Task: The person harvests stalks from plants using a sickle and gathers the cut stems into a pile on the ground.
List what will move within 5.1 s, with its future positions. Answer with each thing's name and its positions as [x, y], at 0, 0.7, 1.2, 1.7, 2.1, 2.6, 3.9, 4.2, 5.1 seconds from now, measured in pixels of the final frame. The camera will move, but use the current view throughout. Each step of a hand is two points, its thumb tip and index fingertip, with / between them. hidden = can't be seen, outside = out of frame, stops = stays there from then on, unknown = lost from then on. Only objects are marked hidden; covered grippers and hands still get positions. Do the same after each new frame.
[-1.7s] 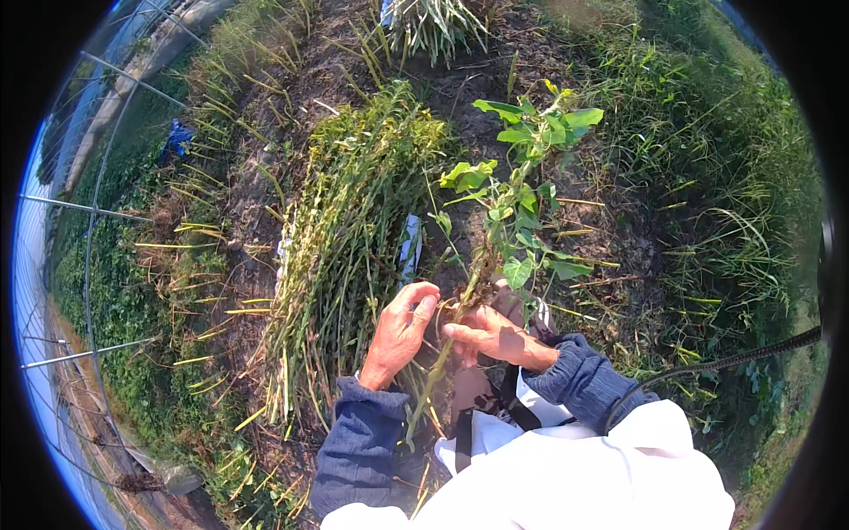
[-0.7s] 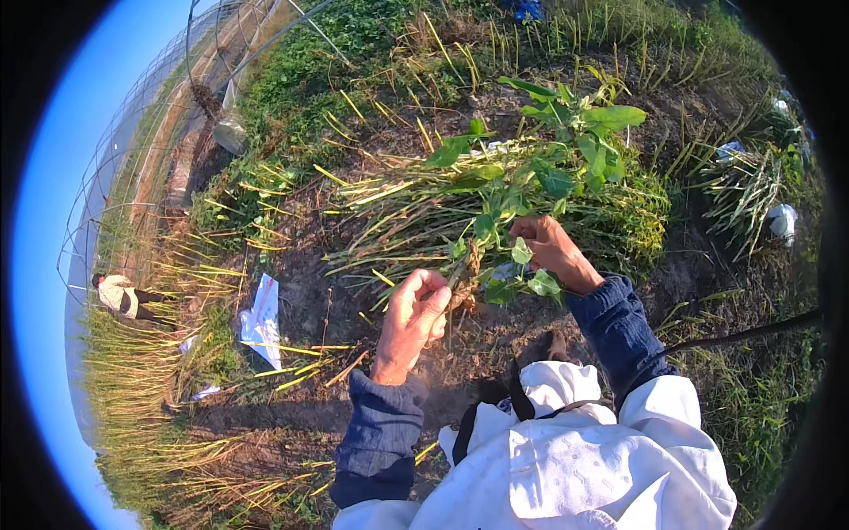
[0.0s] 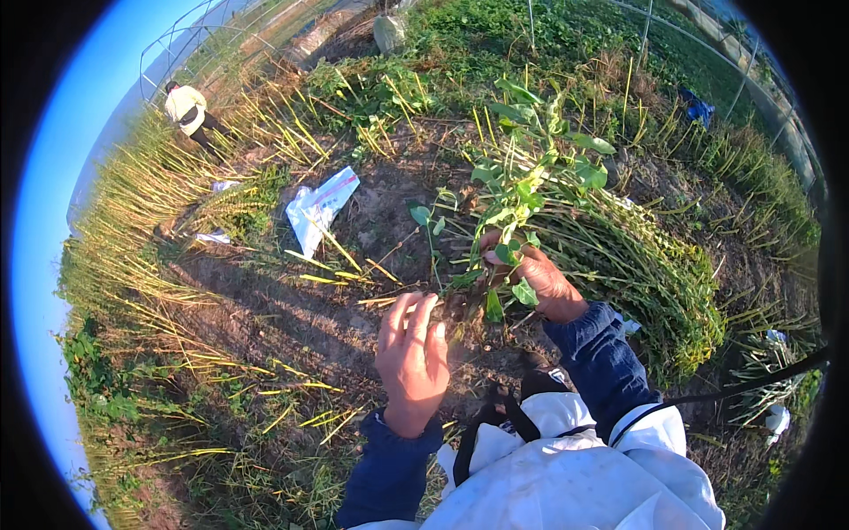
leafy sesame stalk tangled with vine: [504, 232] [458, 240] [483, 285] [476, 312] [465, 310] [329, 303] [331, 298] [352, 288] [378, 280]
left hand: [437, 322]/[433, 297] [460, 352]/[458, 361] [459, 376]/[450, 381] [457, 391]/[449, 400] [453, 385]/[452, 394] [373, 389]/[392, 391] [388, 391]/[399, 394] [388, 395]/[393, 401] [404, 410]/[414, 414]
right hand: [499, 255]/[486, 247] [509, 201]/[505, 192] [463, 315]/[464, 312] [461, 335]/[449, 334] [437, 350]/[434, 347] [506, 370]/[501, 374] [428, 341]/[421, 356] [500, 292]/[507, 298] [425, 285]/[410, 272]

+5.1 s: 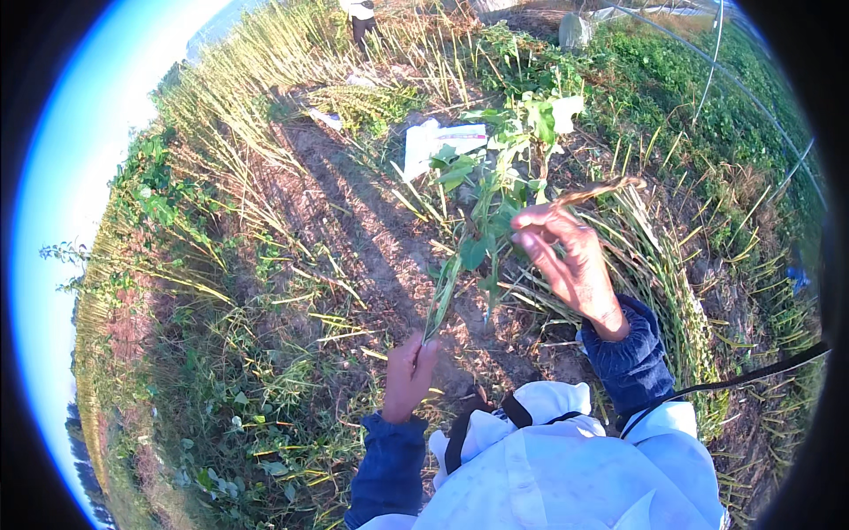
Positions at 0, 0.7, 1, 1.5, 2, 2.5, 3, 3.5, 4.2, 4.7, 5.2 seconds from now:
leafy sesame stalk tangled with vine: [480, 219] [489, 201] [489, 212] [503, 254] [445, 199] [468, 212] [446, 237] [439, 239] [433, 213] [441, 212] [447, 214]
left hand: [431, 342]/[435, 351] [428, 347]/[437, 373] [438, 355]/[445, 363] [453, 351]/[444, 359] [412, 343]/[425, 357] [422, 360]/[434, 372] [332, 320]/[342, 332] [424, 295]/[422, 293] [397, 275]/[397, 273] [388, 290]/[386, 292] [448, 293]/[452, 293]
right hand: [528, 239]/[521, 222] [505, 229]/[483, 214] [569, 196]/[574, 174] [467, 266]/[474, 265] [510, 316]/[490, 276] [477, 226]/[462, 222] [451, 277]/[439, 270] [441, 281]/[427, 273] [464, 237]/[455, 236] [535, 205]/[532, 182] [427, 309]/[417, 275]

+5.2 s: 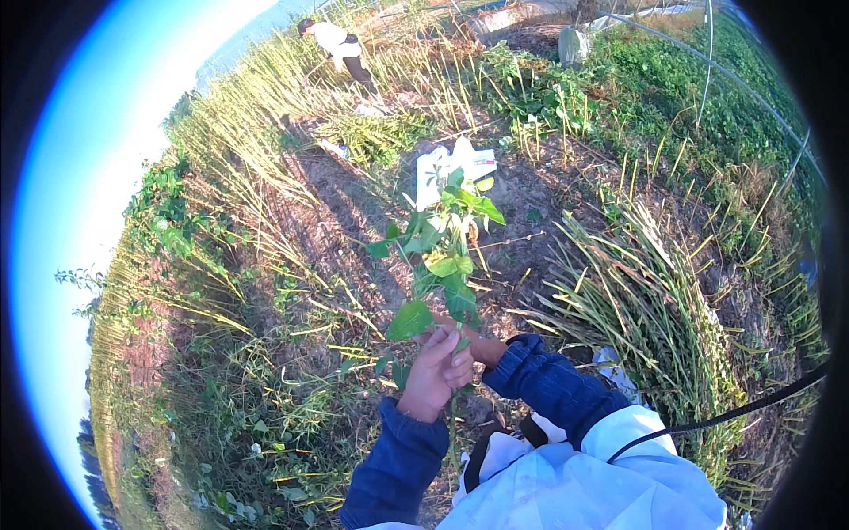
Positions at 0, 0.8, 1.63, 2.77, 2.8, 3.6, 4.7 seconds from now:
leafy sesame stalk tangled with vine: [448, 258] [492, 322] [490, 355] [427, 379] [424, 380] [361, 289] [263, 290]
left hand: [452, 335]/[455, 335] [437, 385]/[435, 379] [445, 390]/[441, 385] [399, 410]/[397, 402] [396, 408]/[394, 400] [354, 296]/[350, 295] [259, 300]/[257, 300]
right hand: [433, 348]/[422, 315] [473, 277]/[478, 272] [491, 317]/[489, 319] [431, 376]/[433, 374] [428, 376]/[430, 374] [376, 271]/[377, 274] [271, 276]/[271, 278]

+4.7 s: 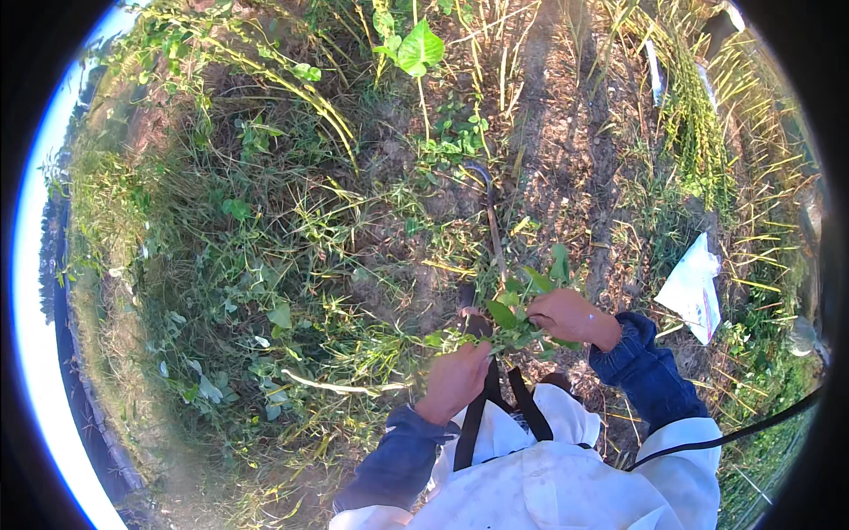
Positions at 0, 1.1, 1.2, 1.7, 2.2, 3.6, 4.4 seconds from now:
leafy sesame stalk tangled with vine: [504, 331] [433, 68] [432, 64] [456, 85] [532, 119] [631, 26] [670, 41]
left hand: [488, 362]/[485, 355] [393, 102]/[392, 103] [387, 99]/[387, 97] [381, 148]/[382, 146] [451, 190]/[448, 186] [610, 41]/[611, 43] [628, 58]/[632, 55]
right hand: [538, 323]/[532, 317] [490, 57]/[485, 59] [503, 58]/[498, 62] [476, 68]/[469, 77] [558, 117]/[545, 103] [693, 30]/[677, 27] [685, 21]/[695, 41]

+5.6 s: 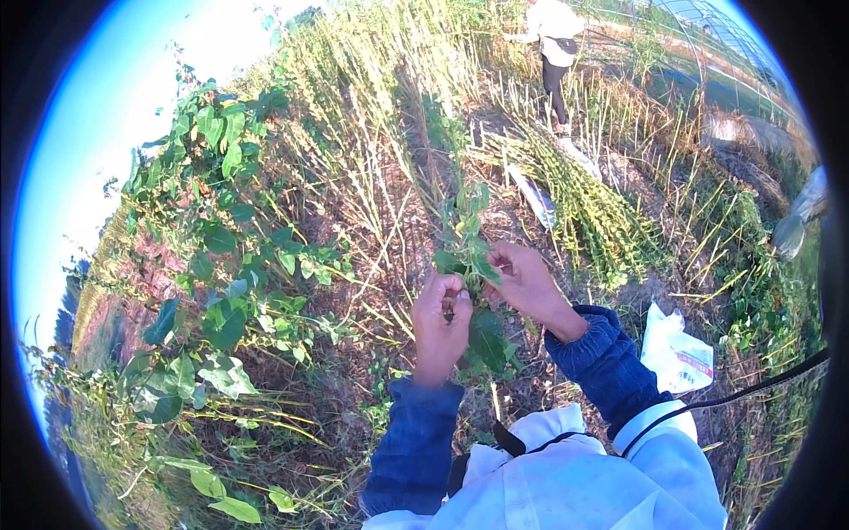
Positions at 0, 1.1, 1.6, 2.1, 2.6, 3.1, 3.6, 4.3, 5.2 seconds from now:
leafy sesame stalk tangled with vine: [471, 272] [439, 295] [440, 297] [433, 287] [430, 286] [417, 300] [424, 295] [399, 307] [432, 282]
left hand: [463, 293]/[461, 286] [446, 303]/[444, 307] [383, 308]/[391, 306] [385, 281]/[394, 278] [390, 269]/[407, 267] [376, 275]/[393, 270] [341, 285]/[365, 278] [333, 270]/[353, 256] [383, 306]/[393, 307]
right hand: [484, 272]/[488, 269] [457, 296]/[463, 289] [468, 268]/[461, 262] [469, 316]/[452, 283] [443, 301]/[434, 270] [435, 318]/[422, 299] [452, 296]/[434, 300] [420, 327]/[410, 319] [448, 299]/[435, 282]

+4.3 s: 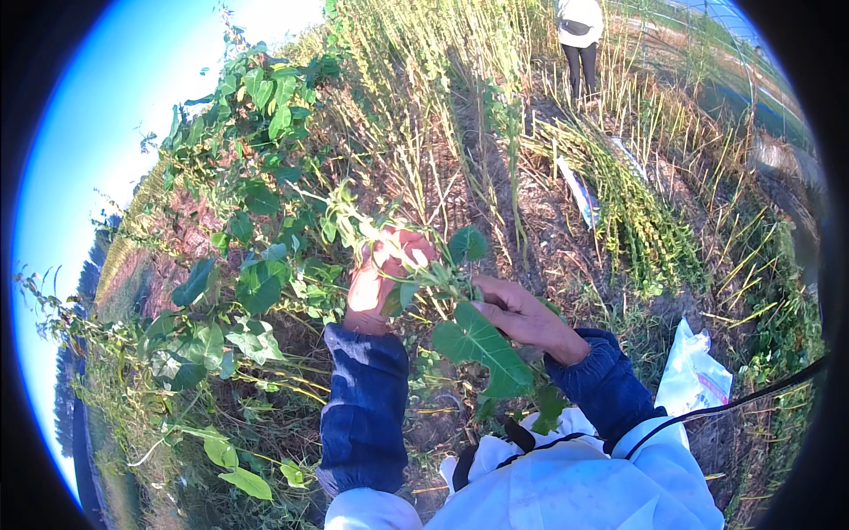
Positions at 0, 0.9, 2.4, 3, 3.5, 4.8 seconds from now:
leafy sesame stalk tangled with vine: [451, 285] [489, 264] [500, 270] [519, 251] [470, 277] [457, 277]
left hand: [386, 238]/[407, 226] [437, 282]/[446, 284] [366, 313]/[395, 316] [364, 343]/[368, 322] [474, 287]/[470, 273] [461, 279]/[460, 263]
right hand: [472, 309]/[461, 300] [503, 283]/[490, 264] [510, 281]/[505, 268] [521, 262]/[513, 244] [485, 274]/[482, 255] [473, 241]/[473, 242]

